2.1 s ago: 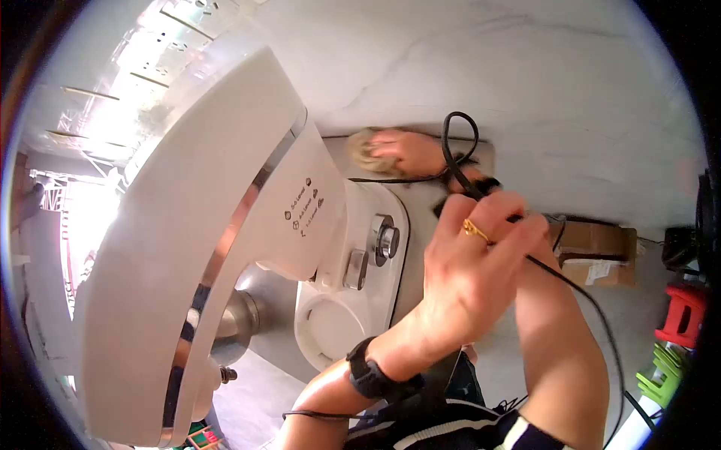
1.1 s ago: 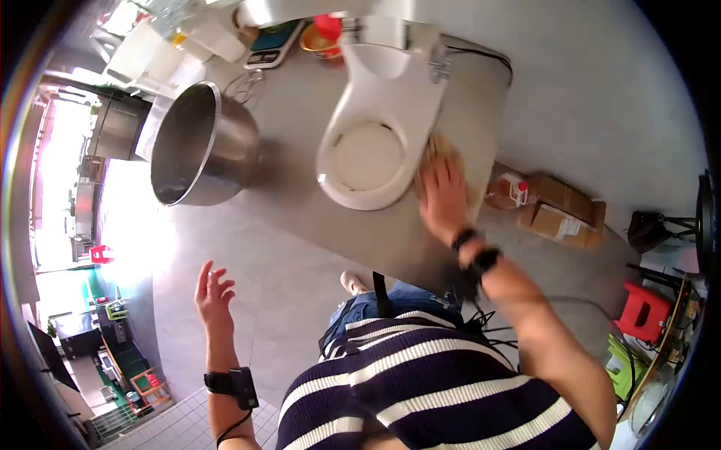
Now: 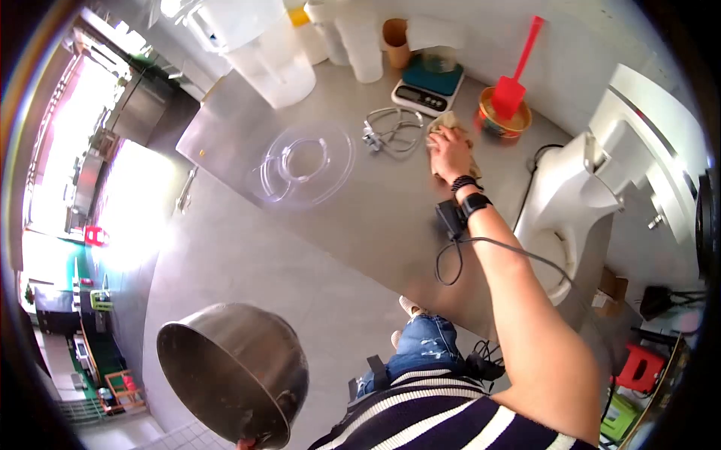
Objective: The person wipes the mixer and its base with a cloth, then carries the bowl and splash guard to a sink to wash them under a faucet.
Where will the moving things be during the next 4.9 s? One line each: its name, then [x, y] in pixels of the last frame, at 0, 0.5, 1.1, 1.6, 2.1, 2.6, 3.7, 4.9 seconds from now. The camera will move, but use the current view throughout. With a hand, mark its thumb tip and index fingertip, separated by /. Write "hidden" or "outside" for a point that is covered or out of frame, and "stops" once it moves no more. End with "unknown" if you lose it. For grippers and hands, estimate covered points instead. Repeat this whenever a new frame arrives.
beige cleaning cloth: [453, 141] [345, 251] [302, 243] [532, 354] [516, 446] outside [289, 257] [289, 257]
steel mixing bowl: [233, 373] [242, 345] [252, 353] [328, 362] [441, 303] [439, 234] stops
left hand: [247, 437]/[247, 423] [256, 407]/[255, 387] [251, 398]/[255, 387] [294, 397]/[302, 383] [377, 371]/[388, 360] [370, 439]/[406, 383] [286, 207]/[284, 208] [288, 237]/[296, 225]
right hand: [436, 147]/[434, 135] [362, 273]/[352, 266] [304, 257]/[291, 248] [528, 366]/[528, 355] [522, 442]/[532, 432] outside [310, 279]/[315, 264] [249, 261]/[246, 225]

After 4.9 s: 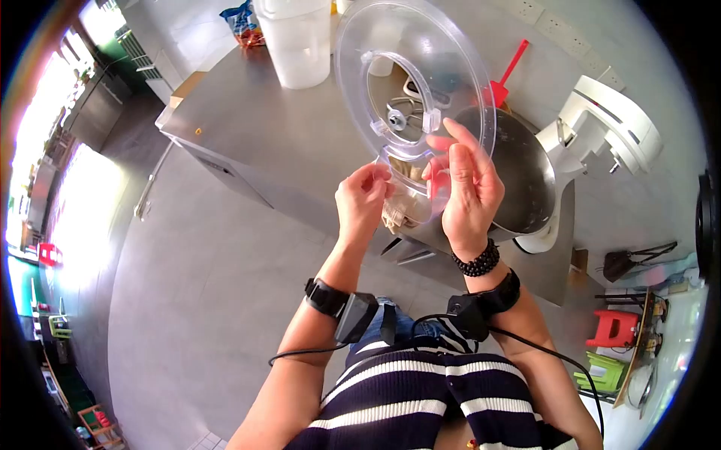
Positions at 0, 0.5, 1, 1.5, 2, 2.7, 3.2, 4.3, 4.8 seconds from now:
beige cleaning cloth: [402, 202] [395, 190] [416, 168] [419, 201] [422, 196] [458, 238] [394, 189] [458, 251] [416, 216]
clear plastic splash guard: [415, 107] [485, 96] [445, 101] [443, 104] [445, 92] [453, 77] [425, 84] [483, 68] [470, 55]
left hand: [379, 179]/[386, 169] [378, 185]/[375, 180] [415, 157]/[403, 148] [415, 169]/[408, 162] [417, 164]/[411, 159] [456, 217]/[464, 204] [365, 188]/[396, 166] [448, 225]/[461, 209] [423, 201]/[433, 198]
right hand: [458, 148]/[448, 123] [531, 137]/[520, 115] [477, 147]/[469, 123] [486, 149]/[478, 131] [507, 150]/[494, 132] [531, 144]/[515, 129] [516, 146]/[498, 142] [577, 136]/[554, 124] [561, 137]/[542, 133]

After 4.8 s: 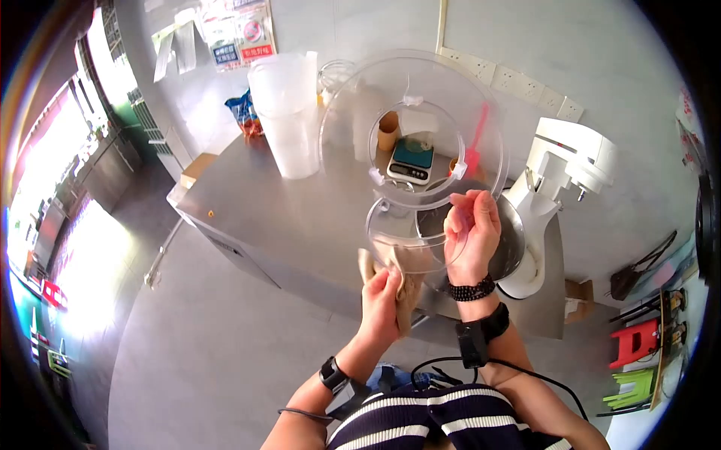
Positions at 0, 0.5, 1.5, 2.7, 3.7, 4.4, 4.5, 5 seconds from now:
beige cleaning cloth: [397, 281] [397, 193] [391, 241] stops
clear plastic splash guard: [413, 146] [467, 185] [584, 267] [592, 192] [597, 196] [602, 188] stops
left hand: [392, 267]/[403, 264] [383, 171]/[406, 167] [387, 145]/[379, 131] [602, 196]/[571, 166] [604, 196]/[572, 171] [610, 181]/[580, 157] stops
right hand: [489, 193]/[475, 195] [540, 221]/[526, 224] [612, 280]/[608, 281] [612, 197]/[604, 194] [617, 197]/[605, 194] [622, 192]/[607, 189] [622, 192]/[608, 189] [625, 192]/[614, 189]

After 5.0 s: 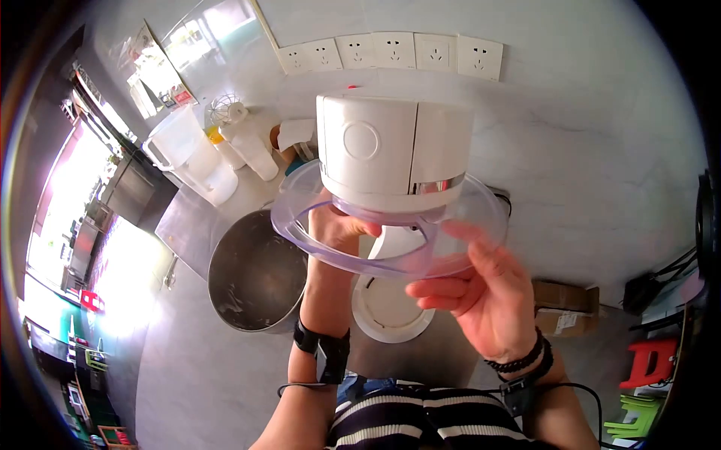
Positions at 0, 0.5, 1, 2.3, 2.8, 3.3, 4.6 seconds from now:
beige cleaning cloth: [209, 276] [209, 276] [209, 276] [220, 263] [224, 269] [413, 424] hidden
steel mixing bowl: [260, 272] [260, 272] [260, 272] [340, 314] outside outside hidden
clear plastic splash guard: [385, 231] [384, 223] [376, 211] hidden hidden hidden hidden
left hand: [389, 219]/[368, 160] [376, 220]/[370, 179] [414, 212]/[387, 188] [246, 266]/[238, 245] [235, 279]/[233, 266] [410, 410]/[420, 406] unknown
right hand: [488, 236]/[448, 225] [495, 235]/[451, 229] [480, 248]/[442, 242] [405, 404]/[417, 387] outside outside unknown

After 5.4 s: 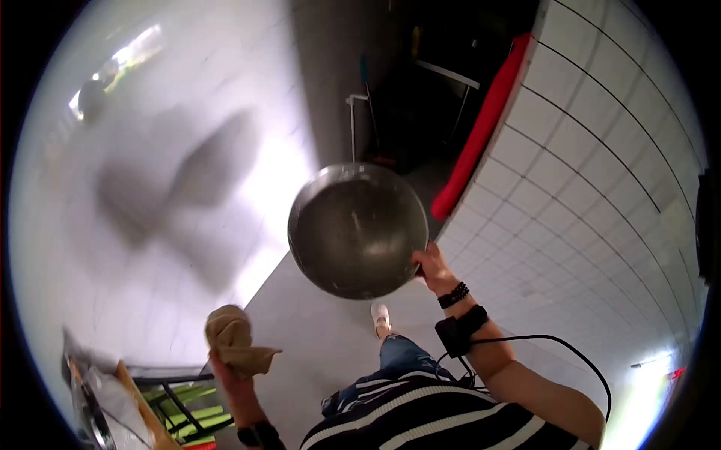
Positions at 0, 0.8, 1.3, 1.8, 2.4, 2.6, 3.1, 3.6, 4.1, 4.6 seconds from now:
beige cleaning cloth: [237, 341] [238, 85] [319, 44] [374, 52] [380, 93] [401, 79] stops
steel mixing bowl: [358, 231] [435, 33] [508, 44] [538, 52] [474, 53] [441, 45] [409, 44] [402, 67] [397, 73] [399, 77]
left hand: [208, 347]/[218, 329] [233, 76]/[219, 82] [304, 35]/[316, 40] [372, 43]/[374, 48] [380, 99]/[377, 91] [436, 40]/[427, 50] [417, 48]/[410, 50] [411, 71]/[403, 76] [407, 73]/[398, 82] [412, 74]/[397, 76]
right hand: [410, 257]/[404, 246] [444, 52]/[439, 53] [500, 65]/[505, 66] [534, 69]/[536, 73] [502, 54]/[503, 57] [468, 50]/[468, 54] [428, 47]/[424, 51] [373, 46]/[366, 45] [386, 50]/[378, 47] [407, 85]/[398, 85]

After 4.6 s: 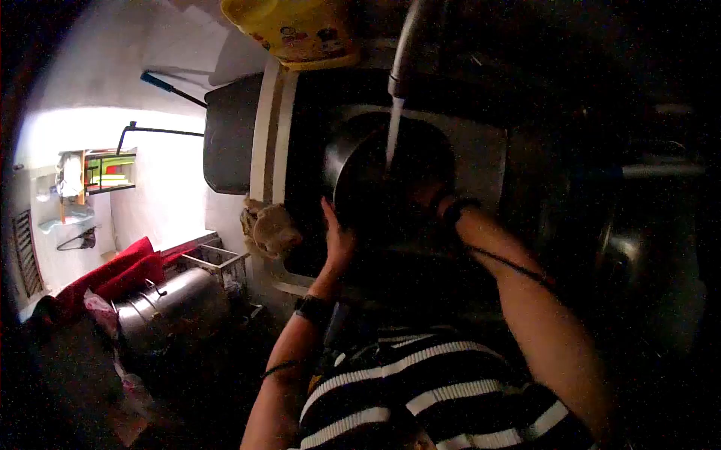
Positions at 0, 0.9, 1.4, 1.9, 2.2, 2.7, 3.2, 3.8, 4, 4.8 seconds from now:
steel mixing bowl: [389, 174] [399, 167] [386, 156] [408, 167] [387, 167] [374, 163] [387, 163] [388, 166] [392, 165] [384, 154]
left hand: [356, 221]/[323, 197] [355, 208]/[332, 189] [354, 200]/[326, 187] [368, 210]/[336, 175] [349, 198]/[321, 173] [337, 185]/[314, 161] [340, 192]/[318, 173] [346, 197]/[322, 168] [346, 209]/[323, 177] [352, 196]/[329, 179]
right hand: [402, 193]/[394, 175] [364, 216]/[357, 199] [377, 221]/[368, 209] [397, 194]/[390, 182] [415, 185]/[402, 175] [396, 214]/[382, 202] [398, 226]/[381, 216] [398, 210]/[384, 199] [416, 168]/[406, 156] [380, 217]/[369, 212]

